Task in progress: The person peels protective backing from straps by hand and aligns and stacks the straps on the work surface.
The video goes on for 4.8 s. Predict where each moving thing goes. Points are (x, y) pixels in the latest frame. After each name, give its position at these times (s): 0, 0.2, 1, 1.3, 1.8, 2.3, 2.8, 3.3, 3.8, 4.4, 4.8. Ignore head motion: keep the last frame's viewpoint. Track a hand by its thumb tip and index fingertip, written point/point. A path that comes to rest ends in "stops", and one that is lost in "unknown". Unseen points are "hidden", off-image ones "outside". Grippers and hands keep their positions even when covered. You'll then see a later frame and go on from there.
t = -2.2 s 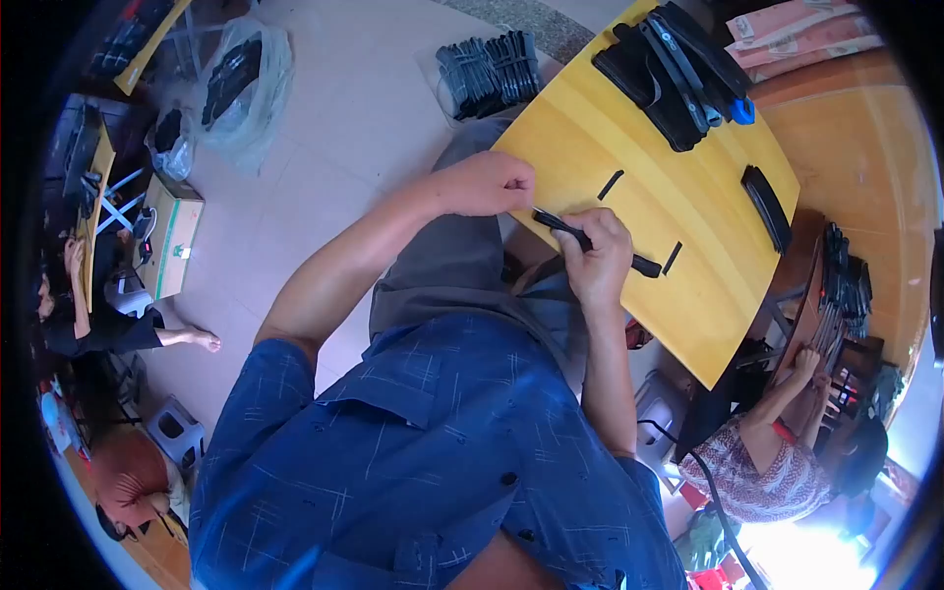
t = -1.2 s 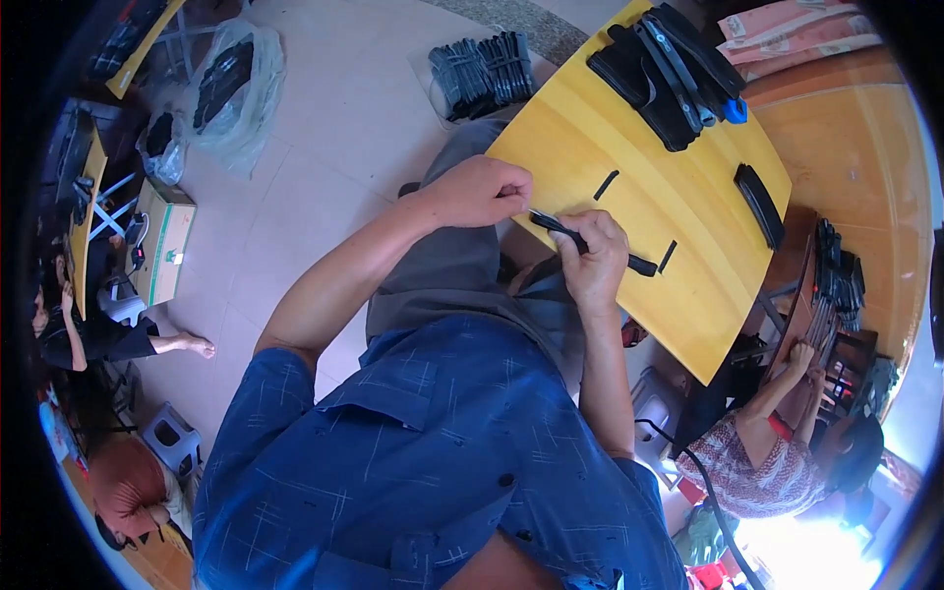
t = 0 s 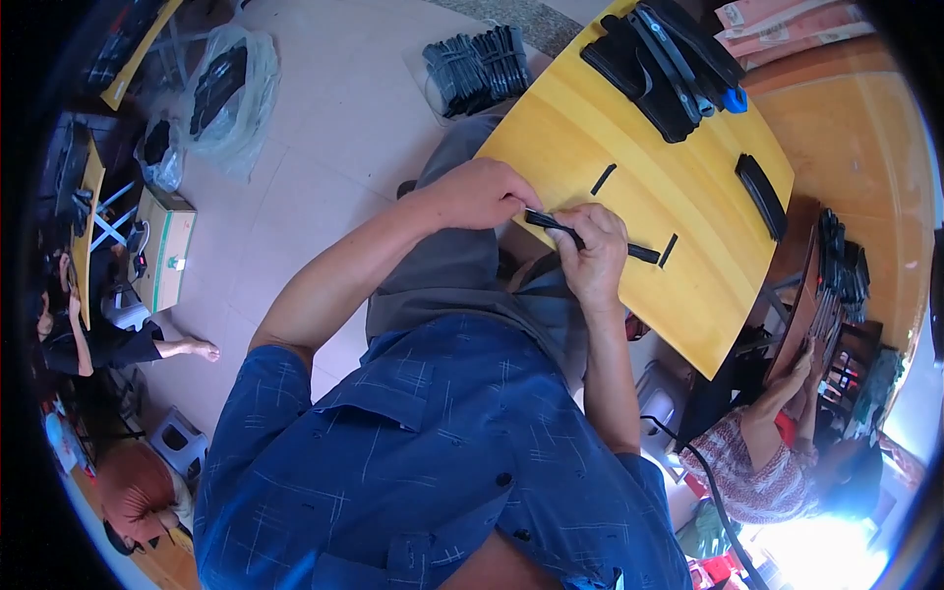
left hand: (518, 207)/(535, 211) (519, 205)/(536, 207) (517, 212)/(523, 214) (524, 207)/(525, 207) (531, 211)/(531, 210) (548, 223)/(547, 217) (552, 226)/(550, 223) (551, 227)/(549, 223) (554, 226)/(550, 222) (548, 225)/(556, 202) (549, 230)/(554, 198)
right hand: (553, 231)/(560, 219) (553, 230)/(561, 220) (552, 234)/(558, 223) (553, 233)/(558, 220) (578, 245)/(587, 231) (562, 237)/(585, 232) (573, 237)/(580, 230) (573, 233)/(579, 229) (573, 232)/(579, 227) (571, 235)/(574, 231) (571, 236)/(573, 235)

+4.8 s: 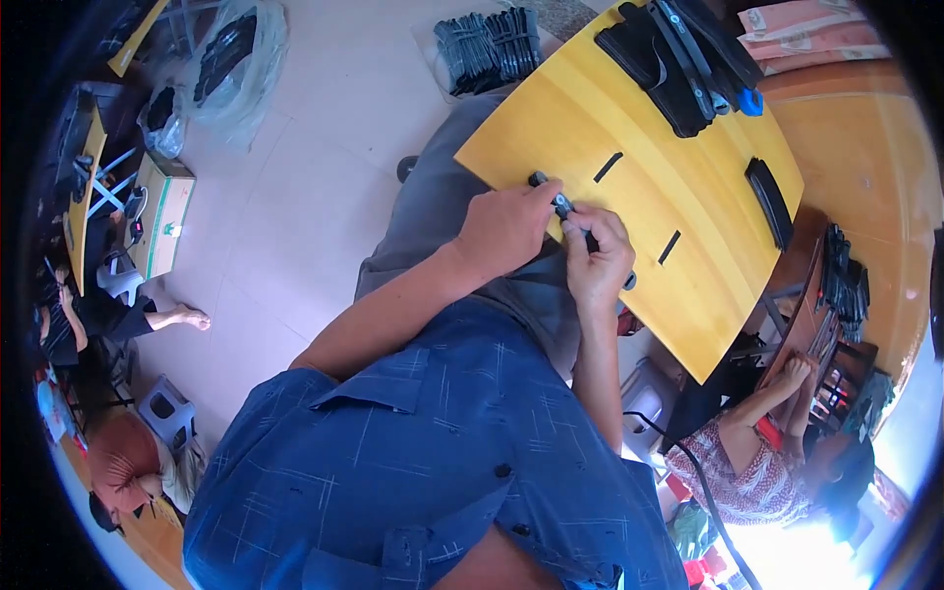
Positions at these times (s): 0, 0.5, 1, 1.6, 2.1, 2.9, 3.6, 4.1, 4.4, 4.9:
stack of grey straps with white logo: (587, 235) (586, 235) (586, 236) (584, 237) (582, 236) (592, 236) (674, 308) (559, 272) (579, 279) (599, 290)
black strap with loop end: hidden hidden hidden hidden hidden hidden (727, 284) (769, 301) (744, 275) (747, 283)
left hand: (548, 214)/(556, 182) (538, 204)/(545, 179) (534, 192)/(536, 176) (517, 191)/(527, 191) (518, 198)/(525, 193) (532, 186)/(518, 193) (617, 334)/(580, 325) (492, 293)/(465, 298) (507, 291)/(484, 300) (536, 292)/(512, 302)
right hand: (570, 222)/(573, 221) (570, 226)/(572, 222) (571, 226)/(572, 222) (570, 234)/(571, 229) (538, 209)/(547, 204) (561, 199)/(566, 206) (776, 277)/(758, 270) (803, 310)/(799, 303) (777, 290)/(775, 288) (730, 271)/(753, 274)

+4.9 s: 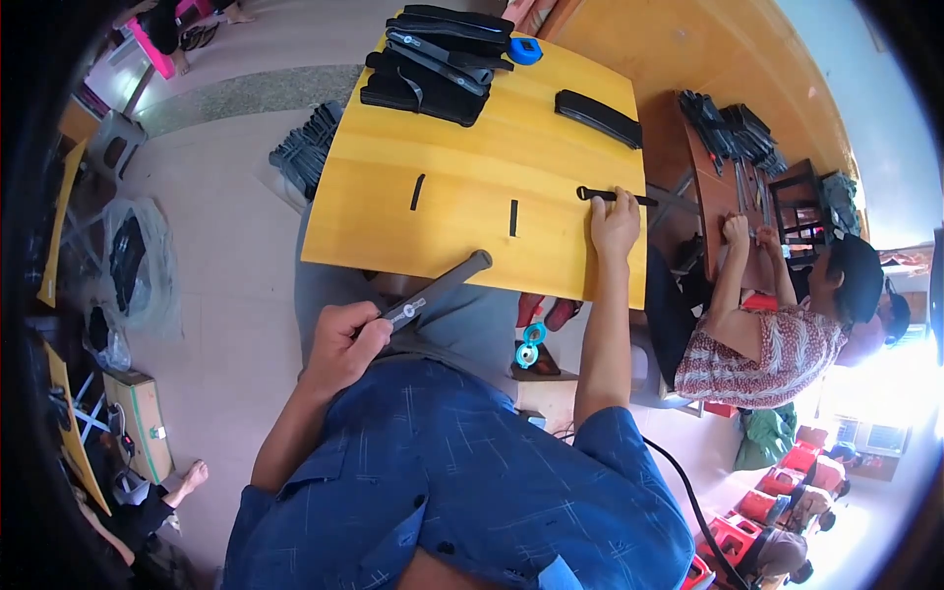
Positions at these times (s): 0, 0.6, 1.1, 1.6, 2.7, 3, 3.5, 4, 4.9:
stack of grey straps with white logo: (437, 291) (425, 278) (412, 260) (397, 255) (400, 261) stops
black strap with loop end: (618, 196) (599, 167) stops
left hand: (383, 322)/(374, 341) (369, 279)/(369, 308) (335, 257)/(342, 268) (361, 269)/(358, 270) (367, 268)/(357, 252) (372, 274)/(344, 240) (363, 267)/(341, 238) (345, 257)/(346, 248) (339, 263)/(346, 256)
right hand: (595, 199)/(620, 186) (474, 215)/(478, 193) (397, 268)/(397, 252) (391, 260)/(386, 244) (390, 264)/(391, 258) (389, 268)/(389, 263) (389, 268)/(389, 261) (392, 268)/(389, 262) (396, 273)/(393, 267)

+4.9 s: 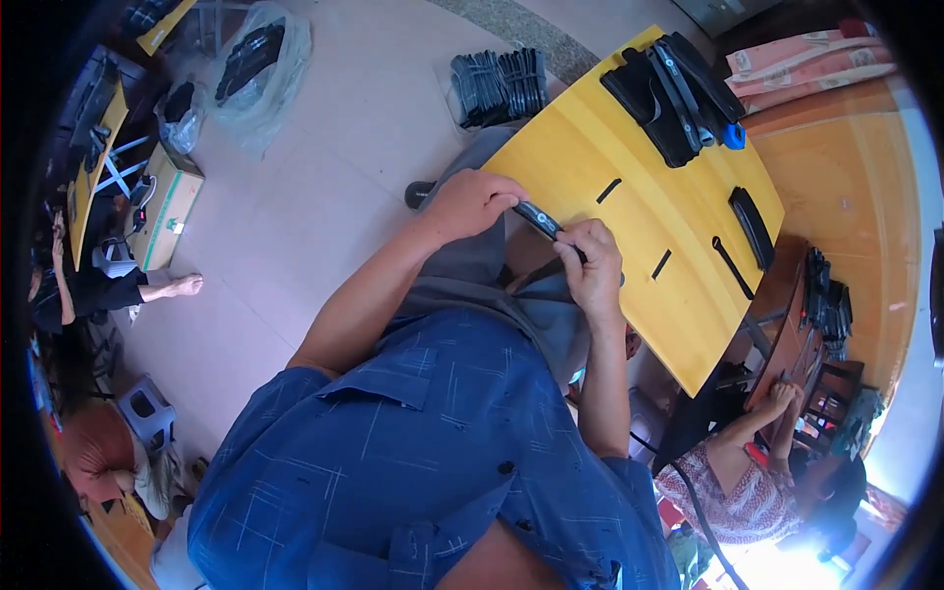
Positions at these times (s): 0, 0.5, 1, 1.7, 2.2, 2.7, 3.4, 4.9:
left hand: (515, 201)/(521, 199) (513, 207)/(519, 202) (517, 202)/(515, 203) (513, 209)/(516, 206) (505, 215)/(503, 206) (535, 221)/(516, 243) (570, 232)/(539, 241) (515, 218)/(499, 248)
right hand: (560, 245)/(562, 239) (524, 217)/(528, 209) (522, 220)/(531, 211) (530, 212)/(531, 211) (531, 208)/(533, 209) (537, 227)/(541, 228) (583, 218)/(577, 225) (708, 285)/(725, 291)

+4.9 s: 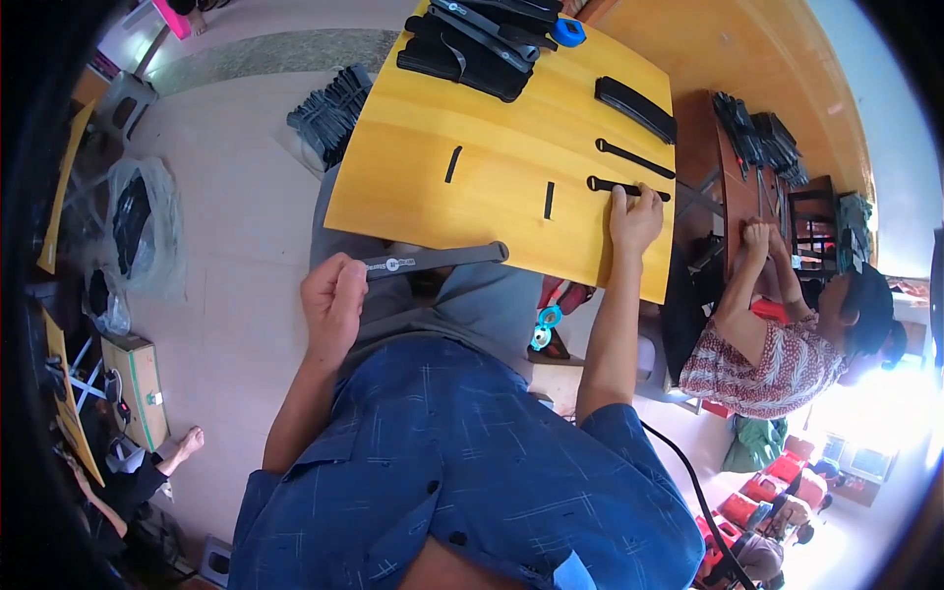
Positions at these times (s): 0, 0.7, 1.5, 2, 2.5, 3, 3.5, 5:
stack of grey straps with white logo: (432, 258) (459, 243) (435, 229) (436, 234) stops
left hand: (353, 260)/(357, 293) (390, 226)/(392, 256) (385, 244)/(383, 247) (400, 246)/(396, 246) (398, 239)/(393, 238) (401, 244)/(384, 210) (397, 241)/(390, 209) (373, 222)/(376, 218)
right hand: (617, 189)/(639, 185) (537, 191)/(544, 171) (423, 229)/(415, 217) (425, 235)/(422, 225) (426, 234)/(424, 225) (426, 235)/(423, 228) (426, 239)/(425, 235) (390, 227)/(391, 221)

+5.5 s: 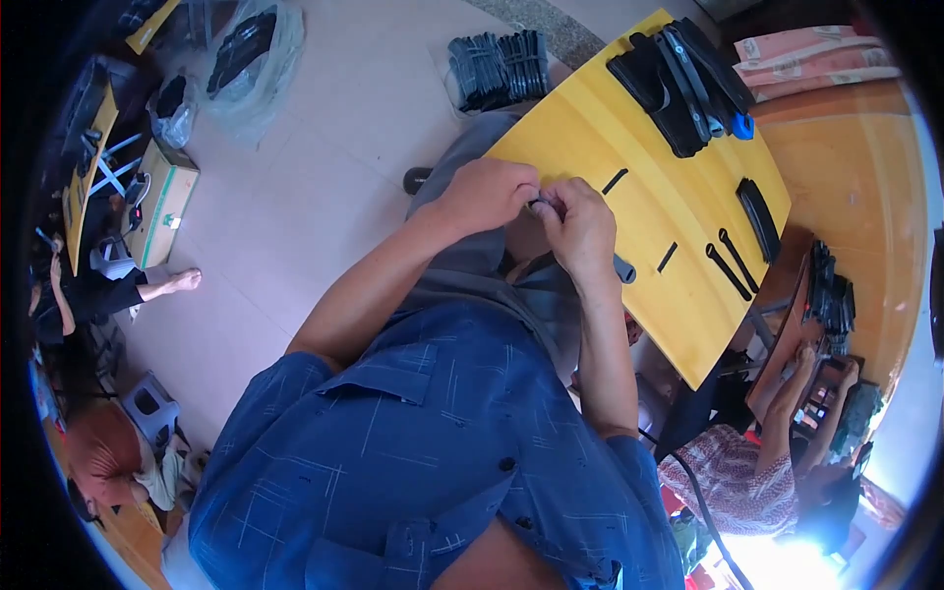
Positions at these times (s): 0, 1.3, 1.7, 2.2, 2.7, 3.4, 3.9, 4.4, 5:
stack of grey straps with white logo: (583, 237) (548, 239) (613, 245) (558, 171) (551, 207) (571, 225) (572, 224) (566, 222) (563, 223)
black strap with loop end: hidden hidden (626, 227) (720, 315) (704, 302) (723, 294) stops
left hand: (531, 191)/(528, 191) (553, 204)/(529, 224) (573, 220)/(553, 236) (460, 127)/(454, 172) (478, 158)/(467, 192) (516, 178)/(506, 207) (518, 172)/(507, 185) (531, 211)/(524, 209) (534, 213)/(528, 212)
right hand: (541, 207)/(549, 201) (556, 207)/(557, 209) (645, 215)/(634, 218) (749, 333)/(743, 338) (714, 304)/(735, 309) (696, 261)/(709, 257) (559, 218)/(563, 207) stops

